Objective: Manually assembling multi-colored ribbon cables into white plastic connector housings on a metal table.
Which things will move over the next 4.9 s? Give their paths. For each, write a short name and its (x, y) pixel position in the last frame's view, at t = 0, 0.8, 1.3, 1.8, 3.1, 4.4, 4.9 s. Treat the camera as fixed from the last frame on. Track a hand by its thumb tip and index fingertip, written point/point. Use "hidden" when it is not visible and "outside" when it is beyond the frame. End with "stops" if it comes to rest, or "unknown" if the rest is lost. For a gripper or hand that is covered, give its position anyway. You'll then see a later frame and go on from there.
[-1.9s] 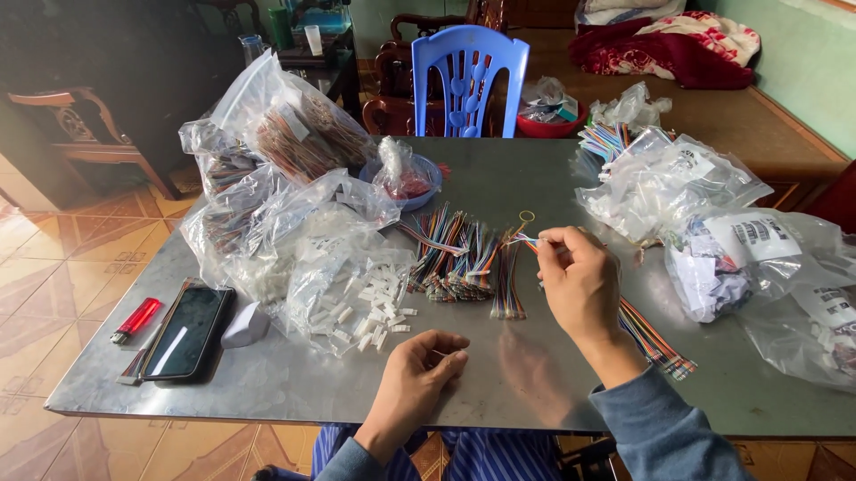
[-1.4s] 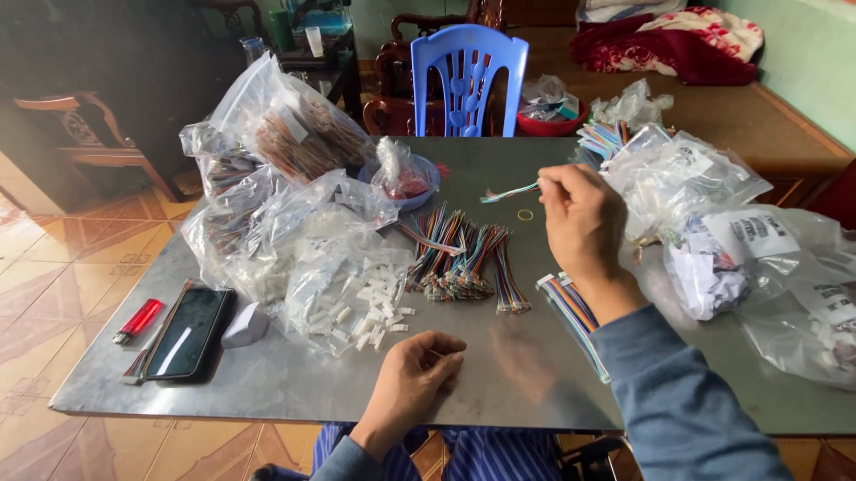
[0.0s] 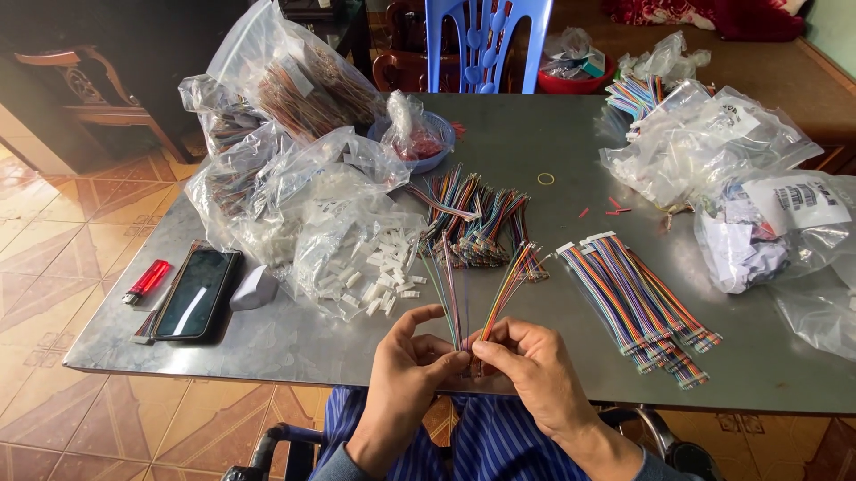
multi-colored ribbon cable: (476, 321) (493, 318) (492, 316) (494, 318) (495, 398) (526, 412) (536, 380)
left hand: (469, 356)/(448, 311) (481, 374)/(463, 317) (479, 376)/(455, 313) (479, 366)/(456, 318) (482, 350)/(476, 345) (468, 335)/(463, 358) (411, 297)/(410, 299)
right hand: (474, 342)/(472, 352) (468, 356)/(469, 353) (469, 353)/(469, 354) (470, 351)/(469, 357) (472, 350)/(480, 363) (471, 348)/(491, 368) (490, 334)/(497, 352)

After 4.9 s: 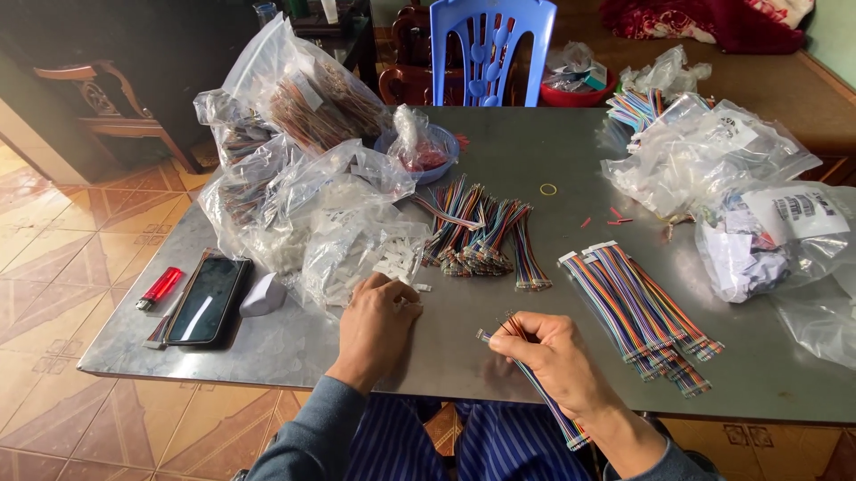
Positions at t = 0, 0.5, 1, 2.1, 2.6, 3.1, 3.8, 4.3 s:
multi-colored ribbon cable: (538, 386) (544, 389) (541, 389) (548, 387) (552, 391) (551, 390) (517, 346) (494, 339)
left hand: (416, 304)/(415, 306) (464, 331)/(466, 322) (469, 333)/(476, 324) (471, 341)/(479, 324) (471, 341)/(479, 324) (471, 337)/(481, 321) (462, 319)/(479, 331) (473, 328)/(477, 344)
right hand: (493, 341)/(500, 358) (492, 340)/(505, 362) (487, 343)/(490, 357) (486, 345)/(494, 356) (488, 338)/(493, 356) (485, 344)/(496, 361) (487, 335)/(490, 354) (480, 340)/(477, 354)

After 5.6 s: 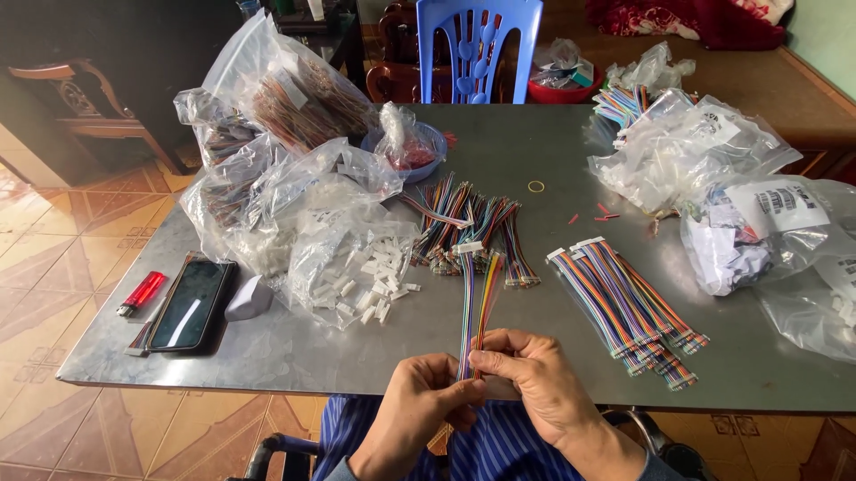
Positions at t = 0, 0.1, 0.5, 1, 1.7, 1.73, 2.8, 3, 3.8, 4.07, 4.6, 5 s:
multi-colored ribbon cable: (475, 317) (477, 326) (480, 359) (481, 402) (497, 410) (497, 410) (530, 390) (526, 398) (528, 403) (538, 404) (534, 406) (538, 399)
white plastic connector housing: (467, 247) (471, 253) (475, 287) (445, 333) (465, 338) (465, 338) (459, 340) (458, 340) (464, 339) (466, 341) (471, 337) (468, 333)
left hand: (486, 381)/(477, 394) (488, 389)/(479, 402) (494, 429)/(479, 436) (466, 364)/(442, 331) (475, 342)/(467, 346) (476, 342)/(467, 348) (457, 350)/(454, 348) (452, 335)/(457, 328) (458, 333)/(463, 331) (462, 335)/(467, 334) (471, 347)/(471, 330) (468, 342)/(468, 325)
right hand: (471, 358)/(472, 353) (475, 351)/(473, 349) (489, 325)/(486, 321) (466, 348)/(478, 360) (469, 357)/(477, 363) (469, 359)/(478, 365) (488, 329)/(486, 342) (486, 334)/(481, 344) (480, 338)/(481, 355) (482, 339)/(483, 353) (489, 338)/(491, 357) (482, 335)/(479, 349)

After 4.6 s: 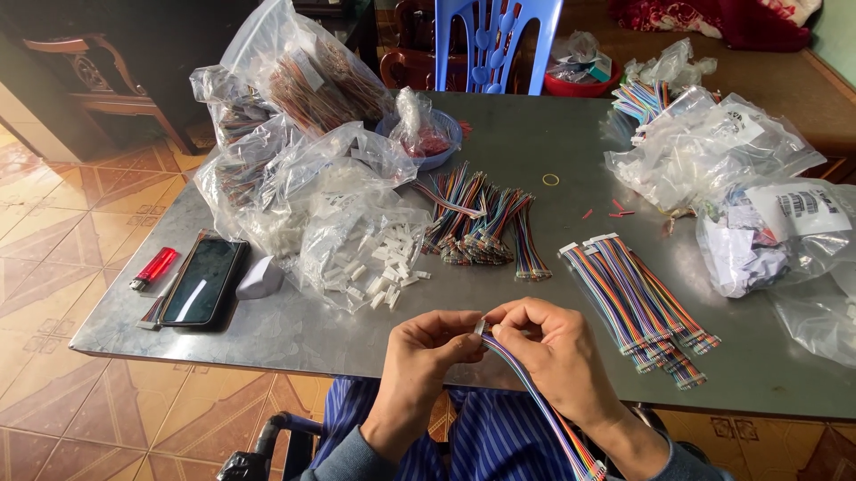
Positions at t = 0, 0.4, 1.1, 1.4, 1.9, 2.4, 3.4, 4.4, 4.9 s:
multi-colored ribbon cable: (542, 398) (546, 392) (548, 390) (539, 390) (534, 401) (521, 378) (508, 396) (606, 306) (606, 306)
white plastic connector housing: (480, 327) (478, 323) (479, 324) (475, 321) (471, 323) (464, 319) (471, 330) (565, 260) (565, 260)
multi-colored ribbon cable: hidden hidden hidden hidden hidden hidden hidden (561, 207) (540, 186)
left hand: (481, 337)/(481, 320) (477, 332)/(477, 315) (481, 330)/(482, 314) (470, 319)/(481, 319) (471, 326)/(476, 335) (460, 307)/(456, 337) (468, 313)/(456, 344) (482, 322)/(485, 330) (551, 316)/(547, 257)
right hand: (499, 329)/(500, 348) (492, 326)/(489, 340) (491, 326)/(491, 340) (486, 326)/(487, 344) (481, 331)/(482, 346) (479, 350)/(488, 360) (474, 352)/(496, 369) (598, 199)/(606, 183) (544, 173)/(543, 167)

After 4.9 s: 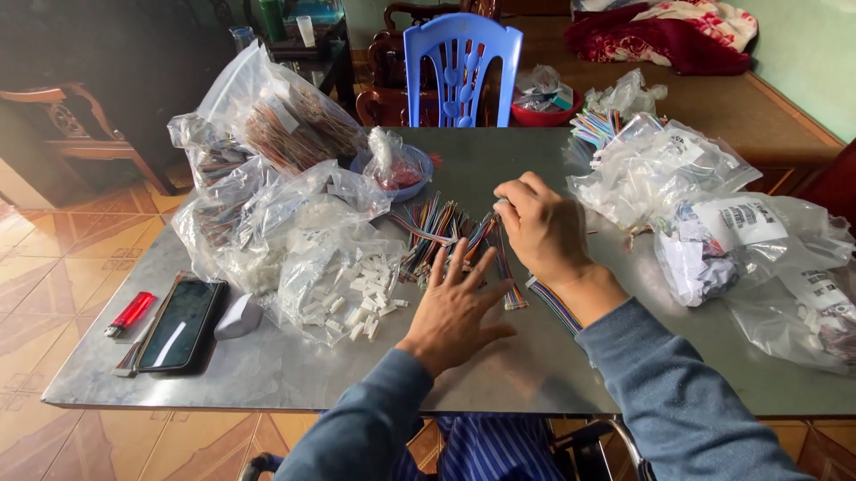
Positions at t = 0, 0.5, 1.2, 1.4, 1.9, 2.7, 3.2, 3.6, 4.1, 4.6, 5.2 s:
multi-colored ribbon cable: (499, 214) (530, 189) (448, 320) (454, 320) (457, 321) (474, 335) (484, 348) (480, 382) (469, 427) (485, 432) (493, 408)
left hand: (519, 336)/(513, 280) (520, 305)/(502, 284) (454, 382)/(450, 358) (455, 381)/(447, 355) (448, 377)/(432, 339) (457, 381)/(438, 344) (466, 408)/(449, 357) (474, 443)/(458, 394) (448, 368)/(439, 376) (454, 369)/(447, 377) (439, 353)/(431, 375)
right hand: (502, 202)/(501, 197) (560, 199)/(563, 206) (454, 365)/(455, 365) (449, 370)/(454, 376) (449, 370)/(454, 379) (449, 376)/(448, 375) (459, 357)/(456, 358) (464, 339)/(466, 339) (434, 379)/(454, 395) (444, 387)/(454, 398) (443, 364)/(445, 376)

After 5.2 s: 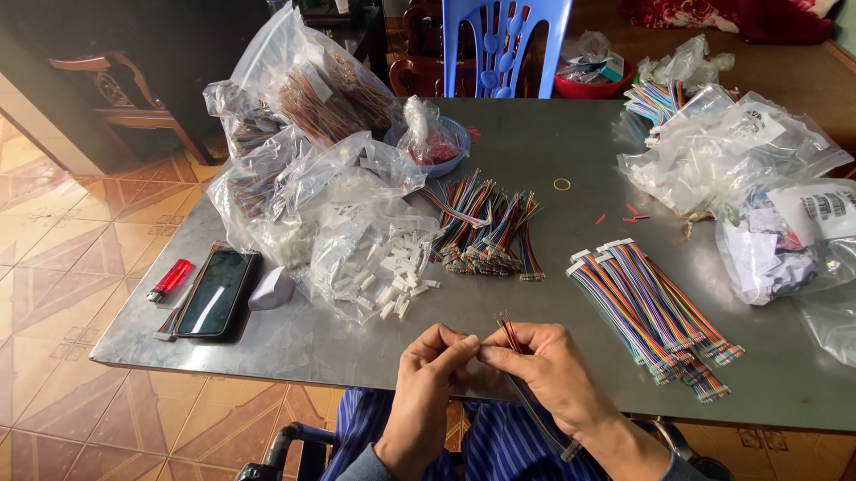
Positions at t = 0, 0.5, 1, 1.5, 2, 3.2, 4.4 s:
multi-colored ribbon cable: (531, 401) (554, 384) (550, 390) (544, 390) (550, 393) (519, 336) (516, 331)
left hand: (474, 339)/(465, 362) (437, 284)/(438, 279) (477, 329)/(480, 319) (477, 331)/(484, 323) (477, 343)/(487, 324) (482, 340)/(489, 327) (484, 338)/(491, 324)
right hand: (478, 350)/(480, 362) (508, 341)/(517, 359) (500, 345)/(511, 362) (496, 348)/(504, 365) (501, 349)/(504, 364) (499, 339)/(502, 356) (498, 337)/(511, 358)

